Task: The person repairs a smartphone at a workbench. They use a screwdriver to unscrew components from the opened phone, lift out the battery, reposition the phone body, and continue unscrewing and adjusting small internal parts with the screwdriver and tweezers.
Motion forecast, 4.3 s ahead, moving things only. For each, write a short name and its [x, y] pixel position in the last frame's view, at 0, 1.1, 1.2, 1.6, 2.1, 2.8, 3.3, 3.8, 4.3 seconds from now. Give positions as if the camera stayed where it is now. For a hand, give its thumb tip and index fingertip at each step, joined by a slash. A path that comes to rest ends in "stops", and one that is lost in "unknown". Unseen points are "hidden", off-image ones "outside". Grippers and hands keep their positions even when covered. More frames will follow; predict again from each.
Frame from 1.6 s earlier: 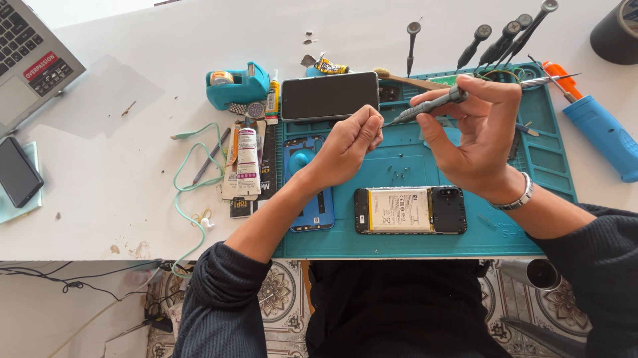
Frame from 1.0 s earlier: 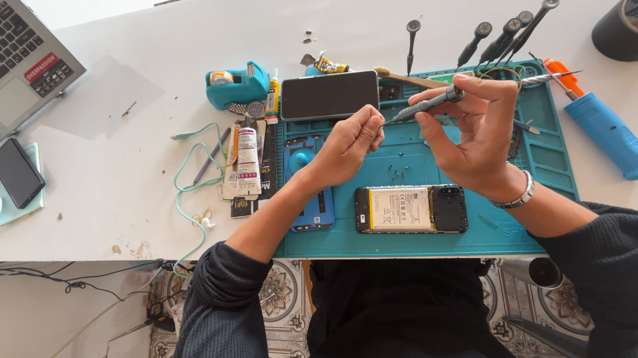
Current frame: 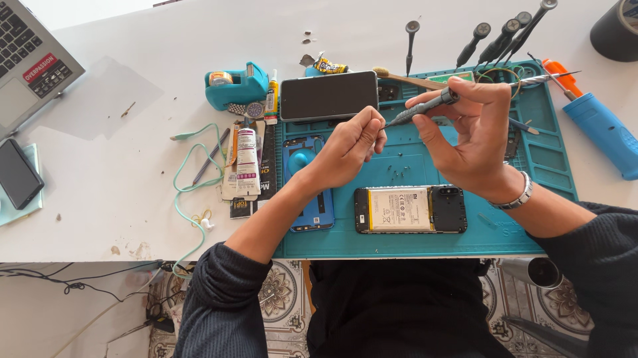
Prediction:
dark grey precision screwdriver: [425, 106] [366, 168] [365, 167] [359, 172] [355, 174] [356, 177] stops
left hand: [379, 122]/[380, 135] [375, 121]/[378, 137] [374, 121]/[377, 137] [369, 117]/[374, 132] [369, 117]/[374, 134] [374, 123]/[376, 134] [368, 158]/[379, 149] [371, 162]/[381, 152] [373, 164]/[380, 153]
right hand: [418, 120]/[452, 89] [372, 175]/[374, 149] [371, 176]/[372, 151] [365, 181]/[362, 156] [364, 183]/[355, 157] [366, 199]/[352, 163] [373, 193]/[354, 161] [366, 196]/[349, 169] [367, 194]/[348, 171]

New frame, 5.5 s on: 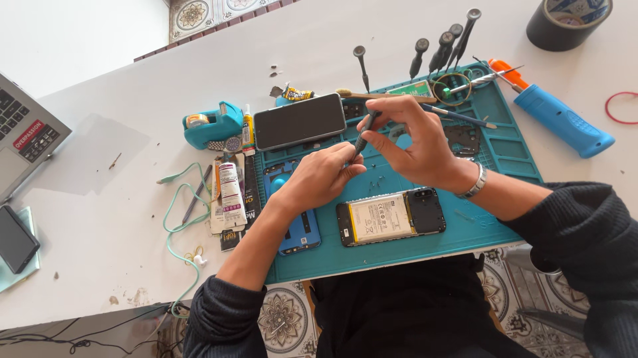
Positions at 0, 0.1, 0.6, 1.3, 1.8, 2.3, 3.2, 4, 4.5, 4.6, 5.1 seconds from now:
dark grey precision screwdriver: [366, 130] [365, 132] [367, 131] [366, 128] [364, 129] [364, 127] [363, 124] [364, 127] [352, 176] [346, 204] [344, 221]
left hand: [365, 171]/[353, 167] [364, 171]/[352, 166] [363, 172]/[356, 168] [342, 136]/[343, 153] [344, 136]/[344, 153] [344, 137]/[342, 155] [350, 142]/[345, 159] [350, 142]/[346, 159] [348, 142]/[348, 156] [348, 143]/[349, 154] [362, 154]/[355, 153]
right hand: [367, 134]/[371, 105] [367, 136]/[372, 106] [370, 132]/[377, 101] [372, 134]/[385, 111] [371, 135]/[383, 117] [371, 134]/[384, 116] [364, 139]/[373, 102] [362, 143]/[375, 107] [355, 186]/[350, 155] [355, 212]/[342, 187] [354, 232]/[338, 209]

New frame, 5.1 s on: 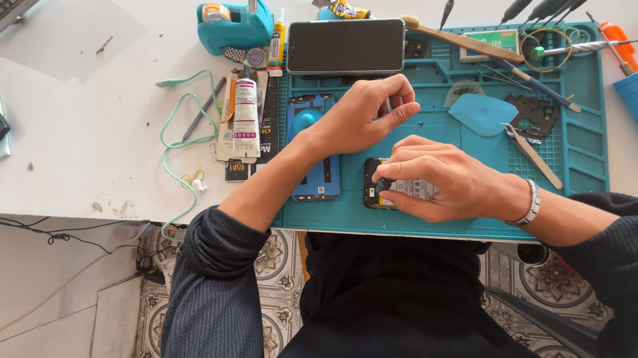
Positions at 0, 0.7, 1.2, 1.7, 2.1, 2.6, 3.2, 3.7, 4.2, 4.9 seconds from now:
dark grey precision screwdriver: [383, 185] [377, 193] [380, 192] [380, 191] [382, 187] [385, 181] [407, 121] [441, 88] stops
left hand: [418, 109]/[407, 106] [419, 113]/[408, 111] [421, 114]/[409, 112] [420, 114]/[409, 113] [420, 116]/[410, 113] [419, 122]/[409, 117] [404, 120]/[406, 120] [408, 134]/[411, 122] [415, 137]/[411, 132] [415, 135]/[411, 132]
right hand: [388, 199]/[383, 172] [399, 211]/[376, 197] [401, 209]/[376, 197] [403, 202]/[382, 191] [395, 198]/[380, 183] [391, 196]/[386, 171] [404, 140]/[402, 111] [433, 95]/[459, 60] [438, 94]/[468, 61] [435, 98]/[460, 66]

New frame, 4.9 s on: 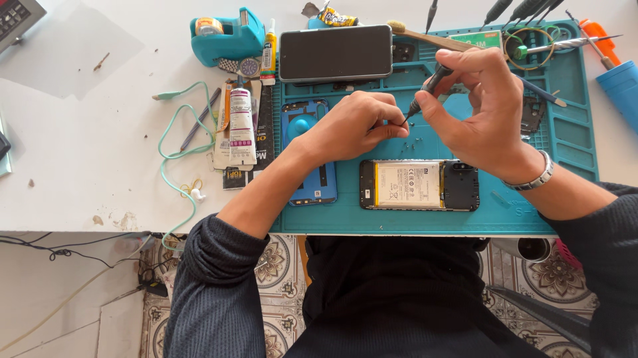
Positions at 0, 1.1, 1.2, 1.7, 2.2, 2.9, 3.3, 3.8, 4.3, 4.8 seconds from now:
dark grey precision screwdriver: [427, 89] [423, 92] [424, 91] [425, 91] [423, 93] [415, 96] [412, 99] [417, 95] [374, 192] [371, 196]
left hand: [406, 135]/[402, 132] [405, 141]/[403, 133] [406, 141]/[402, 131] [408, 135]/[399, 123] [407, 131]/[396, 123] [406, 131]/[394, 123] [406, 131]/[393, 121] [389, 87]/[402, 92] stops
right hand: [423, 97]/[445, 65] [420, 97]/[439, 64] [420, 97]/[439, 63] [420, 97]/[440, 64] [420, 99]/[437, 64] [412, 106]/[418, 69] [414, 105]/[413, 70] [417, 104]/[429, 66] [383, 200]/[376, 177] [382, 207]/[369, 189]

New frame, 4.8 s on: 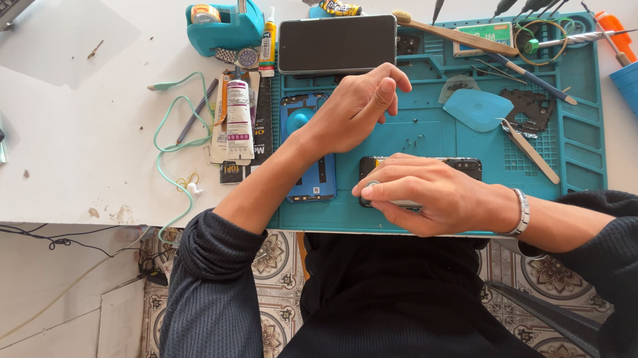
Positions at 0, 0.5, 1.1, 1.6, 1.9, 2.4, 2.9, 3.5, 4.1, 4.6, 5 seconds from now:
dark grey precision screwdriver: [367, 198] [364, 204] hidden hidden hidden hidden hidden hidden [371, 176] [445, 68] [466, 53]
left hand: [389, 82]/[403, 91] [388, 86]/[403, 94] [389, 85]/[402, 100] [390, 85]/[401, 103] [391, 85]/[402, 104] [383, 158]/[394, 122] [353, 195]/[390, 131] [383, 160]/[384, 131] [398, 111]/[392, 104] [412, 129]/[411, 120] [416, 120]/[408, 117]
right hand: [379, 209]/[365, 191] [376, 227]/[354, 215] [386, 236]/[354, 216] [394, 214]/[357, 200] [395, 212]/[360, 199] [394, 220]/[360, 205] [391, 223]/[354, 204] [376, 226]/[341, 215] [383, 181]/[385, 162] [438, 78]/[477, 38] [451, 68]/[501, 25]

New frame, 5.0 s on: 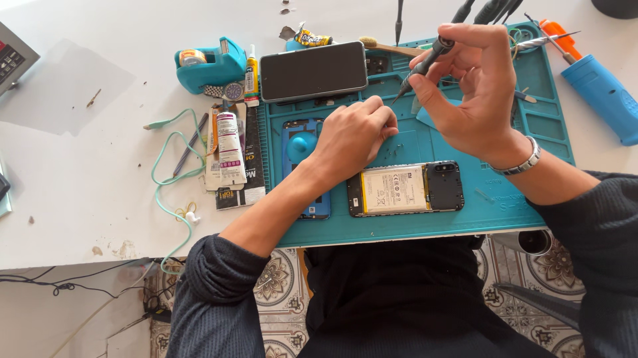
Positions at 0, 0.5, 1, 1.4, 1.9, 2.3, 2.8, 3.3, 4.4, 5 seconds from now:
dark grey precision screwdriver: [424, 66] [420, 70] [422, 69] [420, 77] [418, 80] [418, 79] [417, 78] [411, 78] [394, 77] [390, 77]
left hand: [394, 130]/[386, 128] [379, 118]/[373, 119] [381, 109]/[377, 111] [371, 95]/[375, 106] [371, 95]/[378, 107] [372, 96]/[377, 108] [372, 96]/[376, 110] [379, 104]/[379, 109] [387, 123]/[380, 91] [385, 121]/[377, 93]
right hand: [413, 80]/[448, 39] [412, 82]/[444, 42] [413, 83]/[449, 46] [415, 92]/[453, 57] [410, 93]/[450, 60] [412, 90]/[449, 60] [411, 91]/[448, 60] [408, 89]/[431, 58] [395, 87]/[399, 60] [393, 81]/[396, 53]

